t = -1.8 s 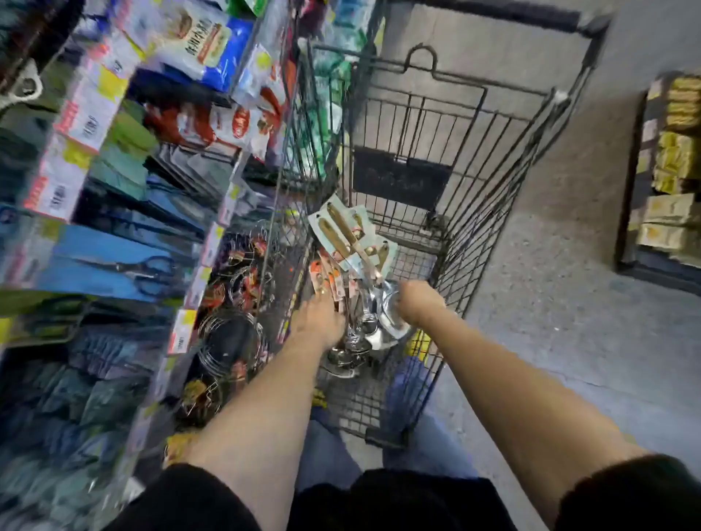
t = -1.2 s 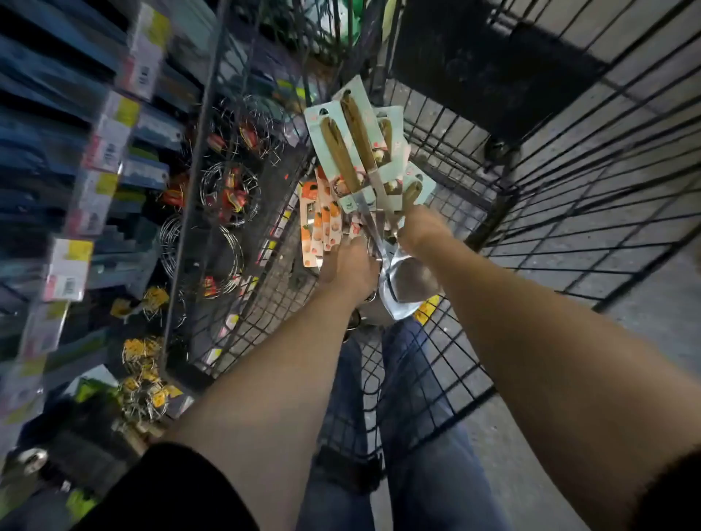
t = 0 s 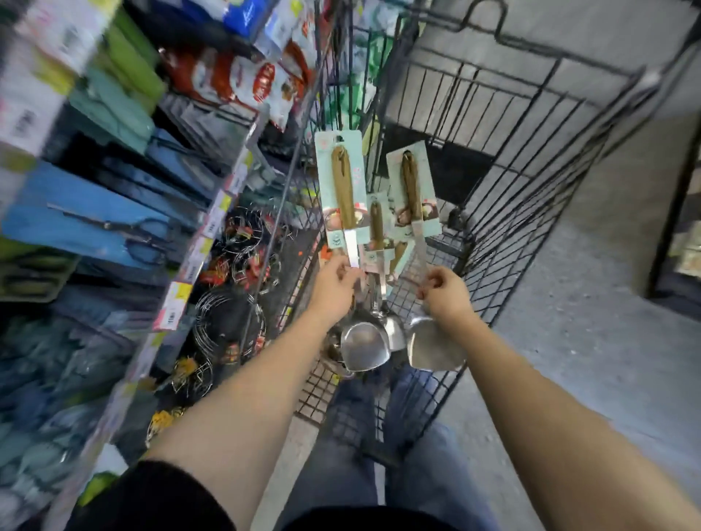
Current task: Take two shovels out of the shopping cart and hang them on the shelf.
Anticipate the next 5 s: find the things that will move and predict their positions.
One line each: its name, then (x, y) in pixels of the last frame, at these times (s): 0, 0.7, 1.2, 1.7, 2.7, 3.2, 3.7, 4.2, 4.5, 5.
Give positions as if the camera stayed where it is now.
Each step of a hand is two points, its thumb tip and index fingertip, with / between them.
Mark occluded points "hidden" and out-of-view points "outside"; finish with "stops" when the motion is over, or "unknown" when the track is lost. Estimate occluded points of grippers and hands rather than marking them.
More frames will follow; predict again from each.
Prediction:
steel shovel with wooden handle and mint card: (354, 261) (222, 326) hidden hidden hidden hidden hidden hidden hidden hidden
steel shovel with wooden handle and mint card: (422, 257) (365, 230) outside hidden hidden hidden hidden hidden hidden hidden
left hand: (359, 269)/(352, 264) (230, 385)/(227, 381) unknown
right hand: (428, 290)/(422, 282) (396, 354)/(385, 328) unknown

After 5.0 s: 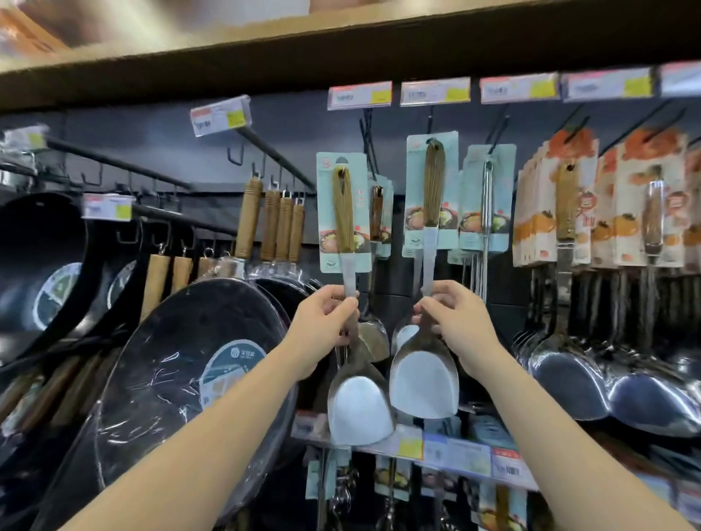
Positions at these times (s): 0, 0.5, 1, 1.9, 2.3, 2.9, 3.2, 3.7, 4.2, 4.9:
steel shovel with wooden handle and mint card: (352, 300) (355, 294) (364, 286) (390, 299) (419, 275) (421, 251) (420, 252) (423, 276) (415, 272) (414, 265)
steel shovel with wooden handle and mint card: (428, 277) (412, 254) (418, 265) (416, 263) (416, 263) hidden hidden hidden hidden hidden
left hand: (353, 299)/(358, 295) (357, 293)/(362, 289) (366, 285)/(373, 281) (392, 292)/(399, 288) (421, 271)/(426, 265) (426, 271)/(431, 257) (424, 275)/(431, 258) (427, 283)/(432, 271) (418, 286)/(419, 284) (435, 289)/(431, 273)
right hand: (425, 303)/(423, 292) (413, 275)/(413, 263) (419, 280)/(414, 272) (426, 281)/(432, 270) (413, 244)/(426, 217) (415, 221)/(421, 197) (415, 223)/(420, 201) (417, 240)/(424, 237) (413, 259)/(419, 249) (462, 283)/(456, 275)

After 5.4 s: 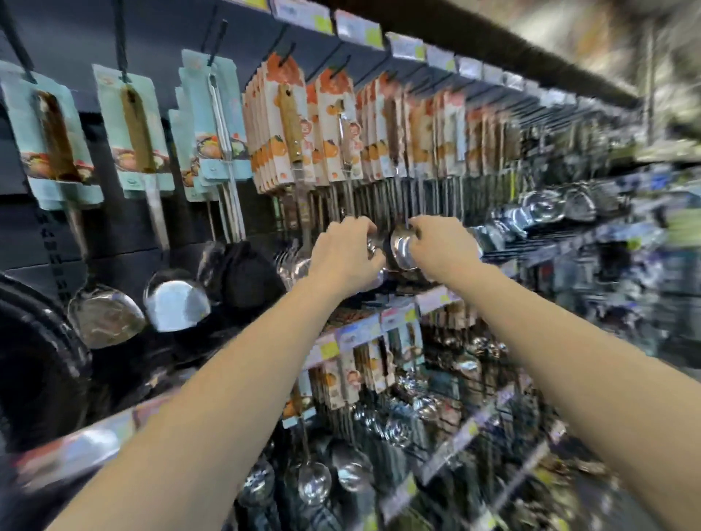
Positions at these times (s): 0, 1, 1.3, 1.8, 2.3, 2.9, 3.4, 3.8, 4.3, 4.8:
left hand: (382, 249)/(372, 229) outside outside outside/(698, 315) outside (691, 341)/(687, 339) (691, 357)/(686, 357) outside/(698, 378) outside/(690, 392) outside/(681, 397)
right hand: (416, 239)/(411, 224) outside outside outside outside outside outside outside outside outside

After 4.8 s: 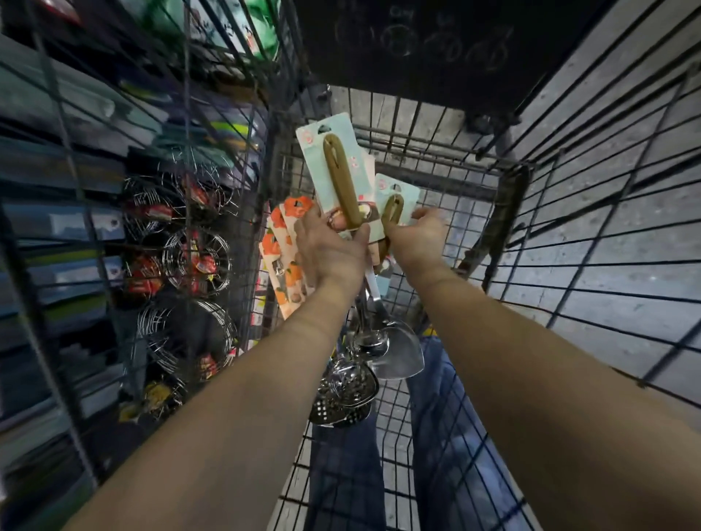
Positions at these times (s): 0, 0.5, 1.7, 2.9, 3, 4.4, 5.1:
steel shovel with wooden handle and mint card: (364, 250) (357, 247) (422, 252) hidden hidden hidden hidden
steel shovel with wooden handle and mint card: (377, 282) (378, 283) (434, 317) hidden hidden hidden hidden
left hand: (367, 223)/(316, 208) (358, 232)/(334, 215) (420, 245)/(364, 179) unknown
right hand: (379, 218)/(409, 215) (369, 217)/(410, 207) (449, 177)/(464, 149) unknown

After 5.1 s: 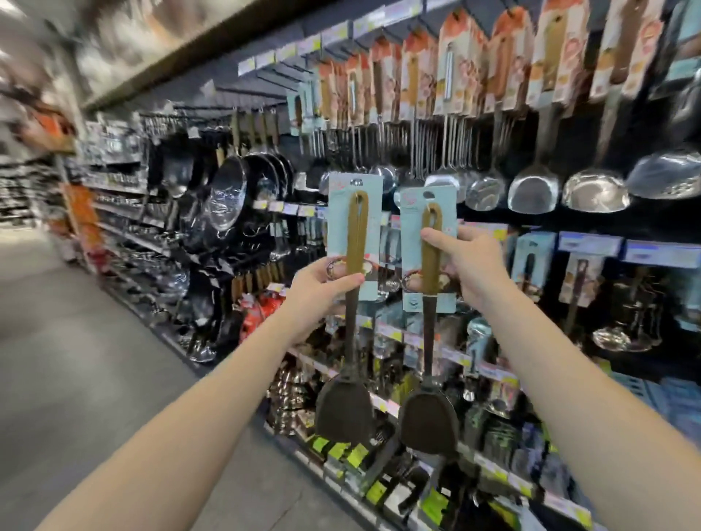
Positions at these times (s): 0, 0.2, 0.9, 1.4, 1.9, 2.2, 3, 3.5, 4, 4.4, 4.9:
steel shovel with wooden handle and mint card: (350, 312) (322, 275) (275, 231) (240, 206) (242, 193) (243, 183) (245, 164) (244, 159) (244, 157) (246, 158) (249, 160)
steel shovel with wooden handle and mint card: (428, 323) (383, 283) (320, 238) (275, 213) (267, 198) (268, 189) (261, 155) (264, 140) (269, 140) (277, 138) (294, 143)
left hand: (362, 279)/(357, 269) (335, 253)/(331, 248) (285, 210)/(285, 205) (252, 192)/(253, 188) (254, 181)/(256, 175) (256, 170)/(256, 164) (259, 150)/(258, 145) (259, 146)/(259, 140) (258, 145)/(257, 144) (258, 147)/(261, 140) (262, 150)/(266, 145)
right hand: (422, 232)/(422, 235) (376, 213)/(379, 216) (315, 181)/(320, 184) (274, 172)/(279, 173) (266, 157)/(271, 159) (270, 149)/(274, 150) (267, 110)/(270, 115) (266, 94)/(273, 93) (268, 91)/(278, 90) (282, 101)/(285, 100) (301, 116)/(302, 110)

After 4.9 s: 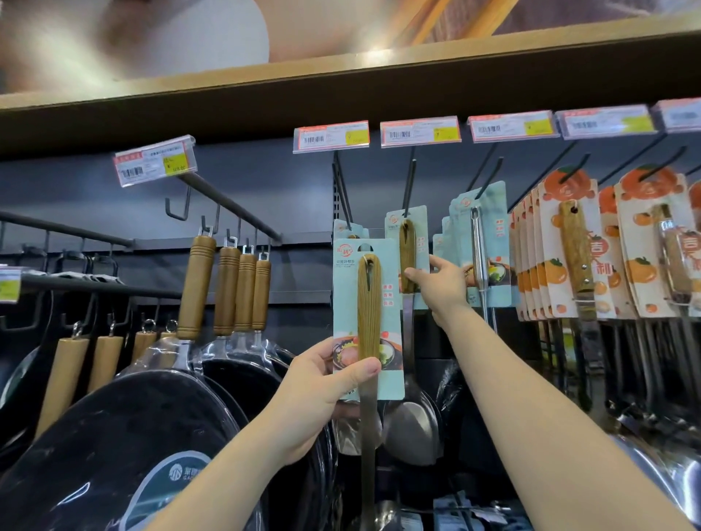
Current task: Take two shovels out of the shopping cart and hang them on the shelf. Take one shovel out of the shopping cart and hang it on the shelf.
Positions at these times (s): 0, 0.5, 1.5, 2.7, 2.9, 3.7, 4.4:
steel shovel with wooden handle and mint card: (368, 419) (394, 386) (417, 320) (419, 330) (419, 330) (419, 330) hidden
left hand: (379, 365)/(381, 346) (407, 319)/(405, 305) (416, 317)/(403, 296) (413, 354)/(399, 332) (439, 359)/(419, 339) unknown
right hand: (410, 273)/(410, 259) (429, 264)/(417, 265) (418, 243)/(437, 209) (431, 316)/(438, 302) (457, 343)/(459, 323) unknown

